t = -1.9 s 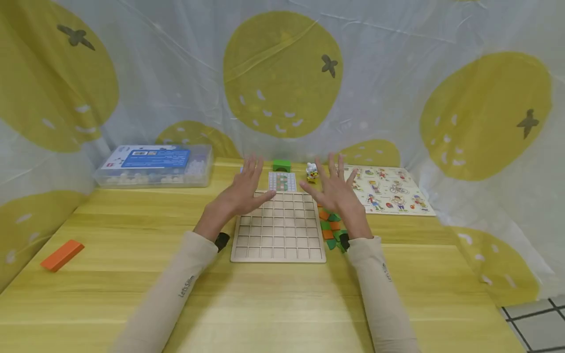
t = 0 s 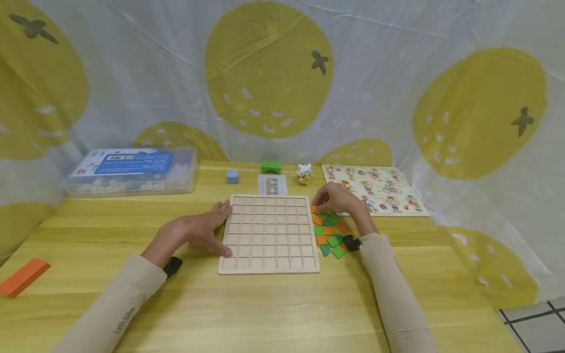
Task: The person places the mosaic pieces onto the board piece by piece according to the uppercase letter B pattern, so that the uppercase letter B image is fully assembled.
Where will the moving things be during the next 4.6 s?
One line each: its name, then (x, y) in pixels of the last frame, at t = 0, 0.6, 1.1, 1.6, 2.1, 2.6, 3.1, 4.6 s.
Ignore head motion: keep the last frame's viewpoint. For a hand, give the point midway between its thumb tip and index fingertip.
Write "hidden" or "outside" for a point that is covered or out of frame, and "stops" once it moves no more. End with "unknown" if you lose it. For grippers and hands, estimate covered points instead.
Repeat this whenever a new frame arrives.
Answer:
orange square tile: (314, 209) (297, 204) (258, 208) stops
light green square tile: hidden hidden (323, 208) (323, 208) (323, 208) (323, 208) (324, 207) (269, 209)
right hand: (309, 210) (291, 201) (254, 205) (254, 207) (295, 198) (319, 208) (321, 210) (266, 206)

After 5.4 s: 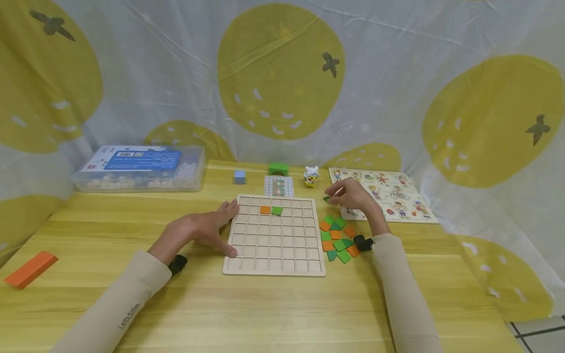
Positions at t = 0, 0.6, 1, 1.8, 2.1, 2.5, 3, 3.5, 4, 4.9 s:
dark green quarter-circle tile: (327, 199) (327, 200) (326, 202) (286, 211) stops
right hand: (321, 197) (322, 202) (321, 202) (281, 209) (275, 211) (276, 211) (273, 215) (274, 209) (322, 216) (339, 224)

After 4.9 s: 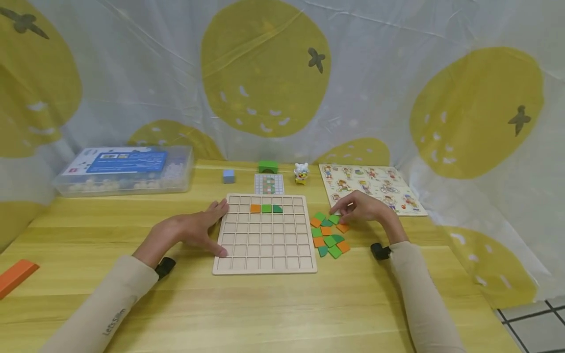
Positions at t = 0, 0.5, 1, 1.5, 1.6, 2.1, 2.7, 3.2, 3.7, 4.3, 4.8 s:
light green square tile: (335, 219) (335, 220) (338, 221) (338, 222) (338, 222) (264, 216) (254, 217) stops
orange square tile: (315, 223) (315, 223) (315, 223) (315, 223) (315, 223) (315, 223) (315, 223) (315, 223) (315, 223) (317, 224) (285, 212)
right hand: (330, 219) (329, 223) (332, 225) (333, 225) (333, 223) (261, 212) (250, 213) (306, 210) (310, 223) (311, 225) (279, 212)

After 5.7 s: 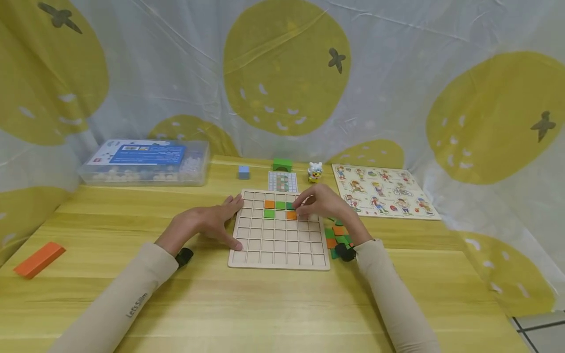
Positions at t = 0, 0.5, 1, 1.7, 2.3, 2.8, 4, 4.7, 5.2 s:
light green square tile: hidden (331, 215) (330, 218) (290, 216) (295, 217) (315, 215) (280, 224) stops
right hand: (291, 210) (334, 220) (326, 220) (285, 212) (289, 213) (307, 212) (279, 218) (336, 224) (335, 223)

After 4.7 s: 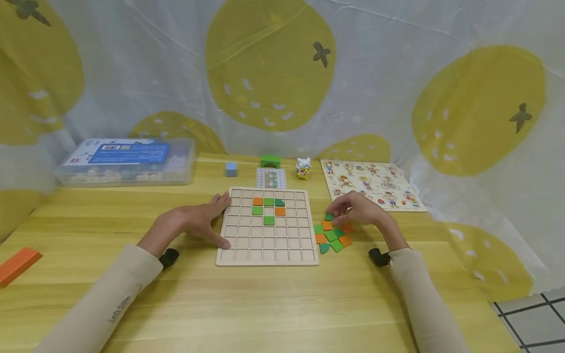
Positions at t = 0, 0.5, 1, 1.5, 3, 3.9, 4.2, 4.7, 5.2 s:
dark green quarter-circle tile: (328, 218) (327, 217) (288, 216) (279, 221) stops
orange square tile: (328, 226) (328, 226) (328, 226) (328, 226) (328, 226) (331, 232) (331, 233) (270, 214) (258, 218)
right hand: (325, 220) (324, 219) (282, 214) (275, 218) (323, 229) (326, 232) (326, 234) (266, 211) (253, 215)

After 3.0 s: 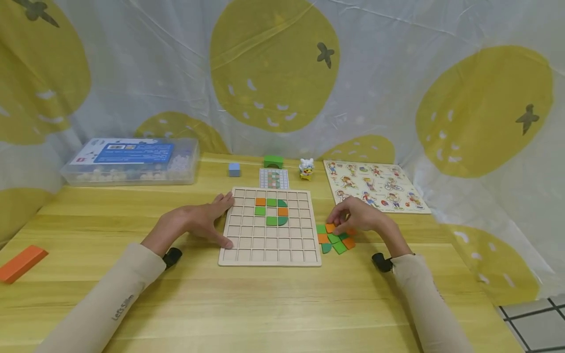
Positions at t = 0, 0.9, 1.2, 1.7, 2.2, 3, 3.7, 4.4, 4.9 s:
orange square tile: (330, 227) (334, 233) (333, 233) (273, 214) (260, 218) stops
right hand: (326, 230) (328, 233) (329, 234) (268, 211) (256, 215) (259, 217) (253, 226) (308, 224) (328, 235)

